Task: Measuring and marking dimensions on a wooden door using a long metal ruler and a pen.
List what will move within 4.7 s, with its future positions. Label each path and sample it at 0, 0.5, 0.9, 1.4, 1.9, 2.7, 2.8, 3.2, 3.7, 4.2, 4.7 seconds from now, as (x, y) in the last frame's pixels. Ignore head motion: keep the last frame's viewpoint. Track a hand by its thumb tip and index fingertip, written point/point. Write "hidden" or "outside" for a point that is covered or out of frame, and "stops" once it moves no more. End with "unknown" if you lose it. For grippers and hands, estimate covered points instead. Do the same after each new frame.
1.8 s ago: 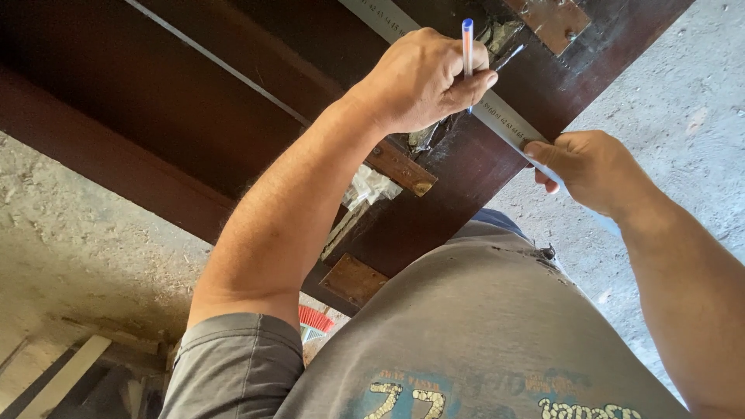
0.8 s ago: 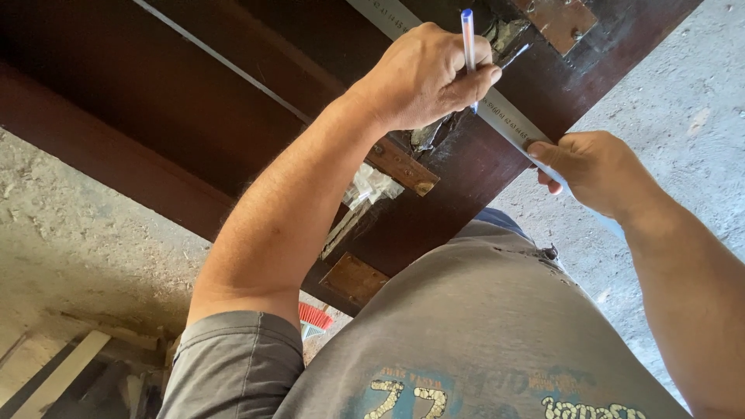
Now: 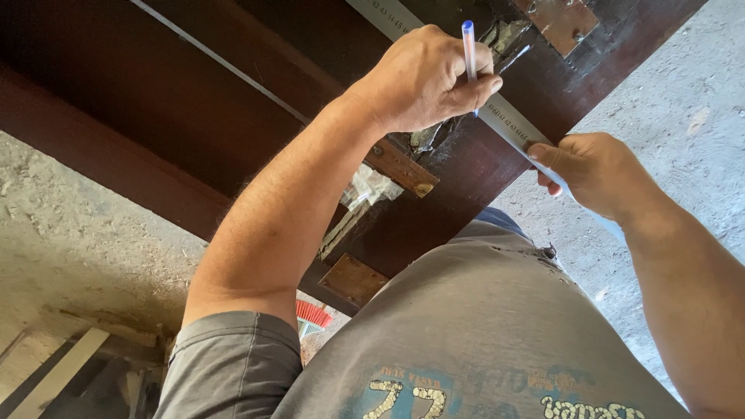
ballpoint pen with blue end: (471, 66) (469, 67) (469, 69) (470, 67) (423, 199) (448, 372) (450, 379) (439, 412) outside outside (105, 415)
long metal ruler: (404, 26) (403, 25) (403, 25) (402, 22) (414, 26) outside outside outside outside stops
left hand: (495, 82)/(472, 98) (493, 87)/(476, 99) (495, 88)/(480, 101) (495, 86)/(479, 99) (462, 202)/(457, 209) (474, 364)/(474, 354) (474, 372)/(475, 363) (458, 412)/(454, 401) outside outside (109, 402)/(118, 387)
right hand: (530, 142)/(544, 189) (529, 143)/(544, 190) (528, 141)/(544, 189) (529, 143)/(545, 190) (531, 152)/(548, 187) (532, 196)/(559, 217) (533, 206)/(562, 219) (564, 211)/(569, 214) (388, 332)/(390, 316) (215, 375)/(223, 364) (60, 295)/(85, 280)

